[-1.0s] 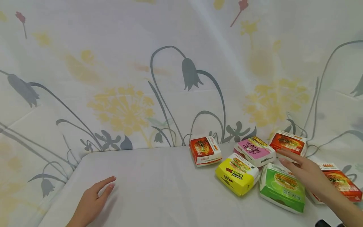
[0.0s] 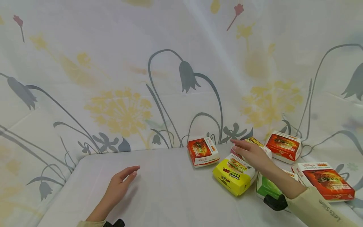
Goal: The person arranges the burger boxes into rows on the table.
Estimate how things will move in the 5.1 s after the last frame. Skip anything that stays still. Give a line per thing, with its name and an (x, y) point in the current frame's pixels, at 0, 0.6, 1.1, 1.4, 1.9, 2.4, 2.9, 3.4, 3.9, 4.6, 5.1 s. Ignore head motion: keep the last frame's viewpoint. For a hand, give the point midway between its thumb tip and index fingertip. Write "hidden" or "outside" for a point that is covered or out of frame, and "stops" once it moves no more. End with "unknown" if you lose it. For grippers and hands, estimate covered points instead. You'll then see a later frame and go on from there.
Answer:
small red and white burger box: (203, 152) (203, 152) (203, 152) (202, 152) (196, 155) (188, 158) (175, 162) (164, 161) (155, 162) stops
left hand: (141, 169) (155, 161) (169, 156) (179, 155) (182, 155) (177, 156) (167, 158) (159, 157) (152, 157) stops
right hand: (232, 144) (213, 140) (210, 141) (209, 143) (204, 147) (195, 151) (184, 157) (174, 160) (166, 164) (166, 155) (166, 157)

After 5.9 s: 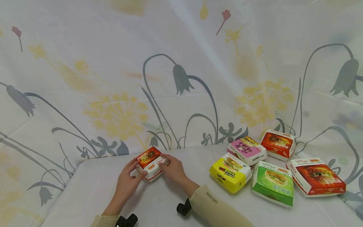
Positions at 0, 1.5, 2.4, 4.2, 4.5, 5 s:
yellow and white burger box: (230, 172) (230, 172) (230, 172) (227, 173) (222, 175) (214, 177)
right hand: (162, 158) (160, 165) (175, 156) (228, 162) (225, 164) (217, 167)

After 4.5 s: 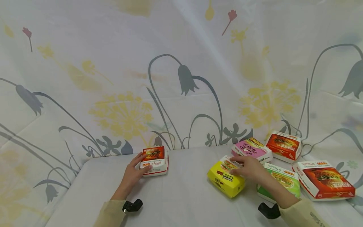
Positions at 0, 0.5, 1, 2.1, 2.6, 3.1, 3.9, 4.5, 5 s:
yellow and white burger box: (227, 177) (219, 178) (208, 182) (181, 190) (166, 193) (160, 194) (156, 196) (156, 194) (155, 192)
right hand: (230, 165) (221, 168) (212, 170) (185, 178) (172, 181) (166, 182) (165, 185) (167, 184) (166, 182)

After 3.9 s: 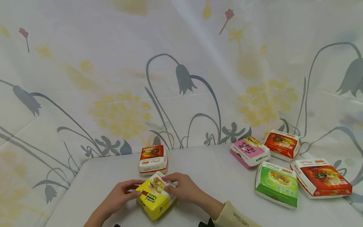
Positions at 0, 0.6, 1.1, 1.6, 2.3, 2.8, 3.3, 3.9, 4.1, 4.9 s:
left hand: (146, 185) (144, 178) (146, 178) (146, 177) (146, 176) (141, 181) (143, 184) (141, 180) (142, 178) (144, 172)
right hand: (164, 184) (166, 183) (165, 181) (168, 174) (164, 178) (163, 179) (163, 183) (166, 191) (166, 191) (163, 189)

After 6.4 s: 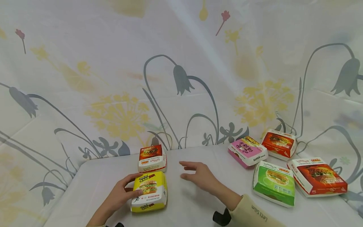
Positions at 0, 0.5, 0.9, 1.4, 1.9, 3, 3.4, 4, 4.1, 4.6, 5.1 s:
pink and white burger box: (248, 151) (248, 151) (248, 151) (247, 151) (245, 151) (224, 155) (217, 155) (208, 156) (206, 156) (198, 157) (194, 158)
left hand: (146, 179) (145, 179) (145, 179) (145, 180) (145, 180) (146, 180) (143, 173) (156, 163) (158, 162) (168, 158) (177, 154)
right hand: (181, 168) (217, 142) (245, 135) (255, 140) (254, 144) (233, 149) (225, 150) (215, 152) (213, 152) (206, 154) (202, 154)

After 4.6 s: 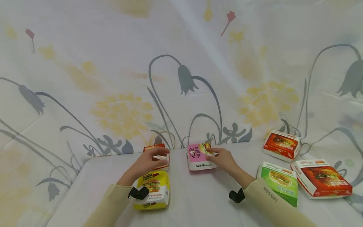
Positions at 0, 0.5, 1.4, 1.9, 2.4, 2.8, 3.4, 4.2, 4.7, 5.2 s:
pink and white burger box: (201, 156) (197, 158) (195, 158) (195, 159) (195, 160) (196, 161) (195, 161) (196, 161) (194, 158) (192, 156)
left hand: (171, 157) (180, 154) (190, 157) (190, 158) (190, 158) (190, 157) (190, 155) (191, 159) (191, 158) (189, 155)
right hand: (209, 153) (205, 154) (202, 155) (207, 148) (207, 148) (205, 152) (204, 155) (205, 158) (203, 158) (201, 155)

